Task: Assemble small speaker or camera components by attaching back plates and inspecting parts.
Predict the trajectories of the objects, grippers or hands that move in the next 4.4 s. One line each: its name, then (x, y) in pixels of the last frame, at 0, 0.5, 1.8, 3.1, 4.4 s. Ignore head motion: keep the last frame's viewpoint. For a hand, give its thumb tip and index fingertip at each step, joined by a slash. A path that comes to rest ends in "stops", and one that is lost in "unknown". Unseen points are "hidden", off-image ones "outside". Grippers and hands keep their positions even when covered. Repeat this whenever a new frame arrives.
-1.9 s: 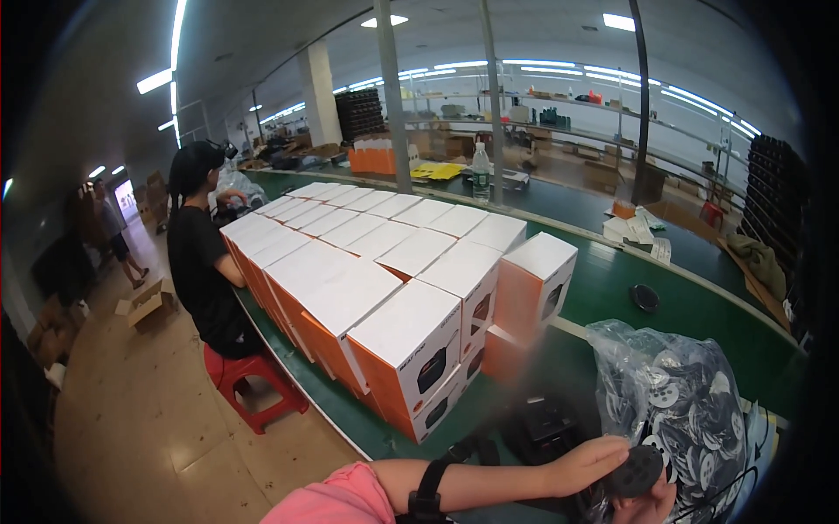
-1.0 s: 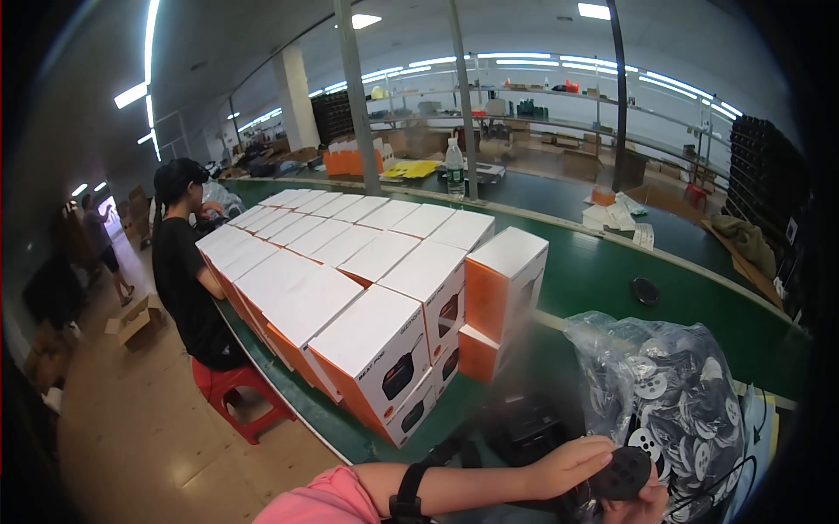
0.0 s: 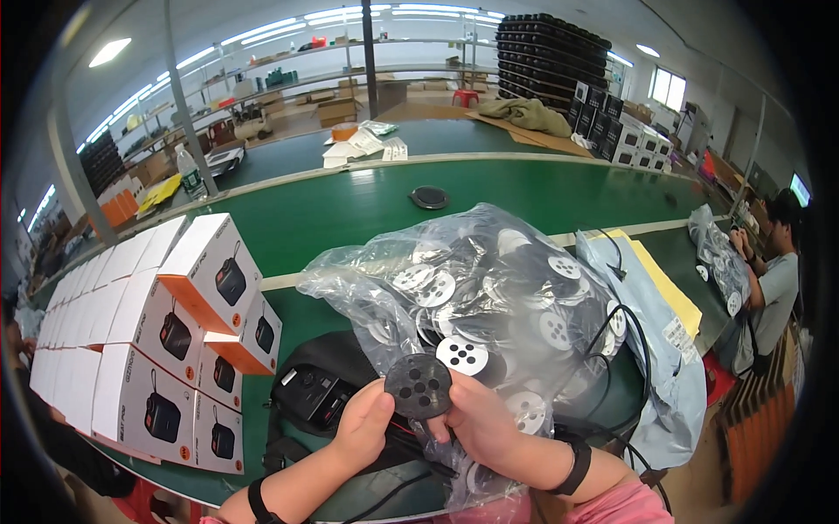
black round pad with holes: (419, 386) (418, 379) (408, 400) (409, 406) (434, 407)
left hand: (385, 394)/(415, 388) (384, 388)/(413, 376) (370, 389)/(398, 383) (370, 392)/(393, 383) (406, 403)/(423, 403)
right hand: (452, 384)/(415, 370) (456, 371)/(425, 374) (442, 372)/(425, 383) (442, 384)/(420, 387) (466, 380)/(442, 389)

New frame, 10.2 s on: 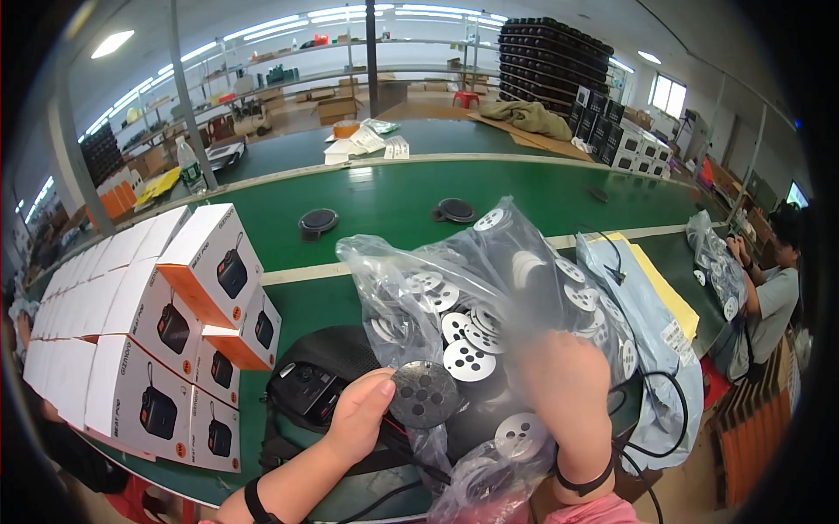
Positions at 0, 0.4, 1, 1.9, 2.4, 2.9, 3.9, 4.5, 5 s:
black round pad with holes: (422, 394) (384, 366) (421, 384) (406, 377) (404, 385) (407, 406) (417, 396) (435, 383) (414, 380)
left hand: (387, 382)/(410, 385) (348, 366)/(384, 360) (384, 384)/(402, 378) (364, 378)/(404, 362) (366, 374)/(397, 365) (372, 383)/(405, 384) (378, 383)/(409, 377) (381, 383)/(406, 370) (369, 375)/(392, 375)
right hand: (524, 354)/(546, 352) (428, 365)/(422, 329) (456, 360)/(430, 364) (440, 373)/(420, 378) (439, 376)/(431, 383) (440, 406)/(424, 403) (449, 380)/(441, 383) (472, 367)/(460, 370) (450, 369)/(442, 372)

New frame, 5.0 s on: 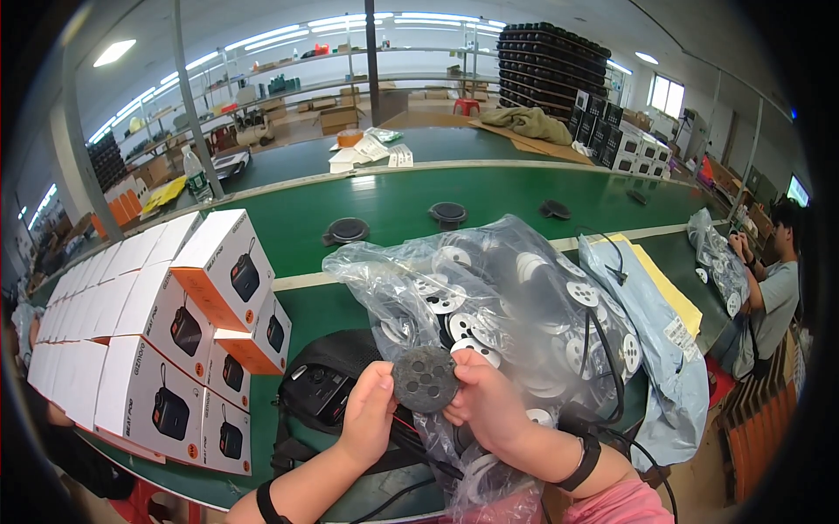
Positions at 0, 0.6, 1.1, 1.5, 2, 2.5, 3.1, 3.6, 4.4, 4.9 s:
black round pad with holes: (425, 379) (415, 401) (424, 420) (425, 420) (428, 395) (429, 396) (428, 396) (428, 396) (415, 378) (416, 379)
left hand: (381, 375)/(402, 375) (379, 377)/(401, 390) (405, 391)/(416, 404) (405, 391)/(418, 402) (393, 376)/(411, 387) (405, 376)/(401, 373) (428, 405)/(419, 349) (432, 426)/(426, 354) (418, 400)/(387, 353) (420, 400)/(386, 353)
right hand: (460, 368)/(452, 371) (450, 373)/(440, 381) (443, 385)/(436, 392) (444, 384)/(436, 394) (477, 372)/(463, 350) (481, 368)/(463, 349) (464, 367)/(446, 352) (469, 363)/(450, 350) (444, 387)/(430, 374) (447, 389)/(430, 381)

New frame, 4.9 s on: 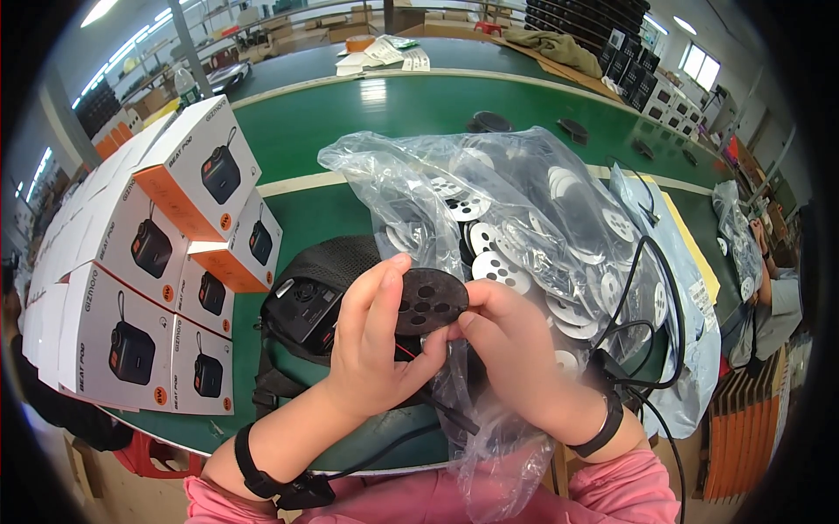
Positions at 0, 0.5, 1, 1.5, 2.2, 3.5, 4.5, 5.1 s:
black round pad with holes: (429, 301) (429, 304) (434, 310) (426, 302) (419, 294) (438, 301) (477, 335) (458, 323)
left hand: (431, 328)/(393, 263) (432, 331)/(396, 268) (438, 333)/(411, 275) (431, 331)/(389, 258) (425, 326)/(373, 249) (451, 333)/(406, 249) (480, 369)/(470, 306) (472, 353)/(437, 287)
right hand: (466, 317)/(445, 304) (461, 316)/(448, 307) (467, 316)/(453, 315) (463, 315)/(448, 309) (462, 313)/(450, 293) (484, 302)/(473, 290) (520, 290)/(461, 292) (503, 304)/(450, 295)

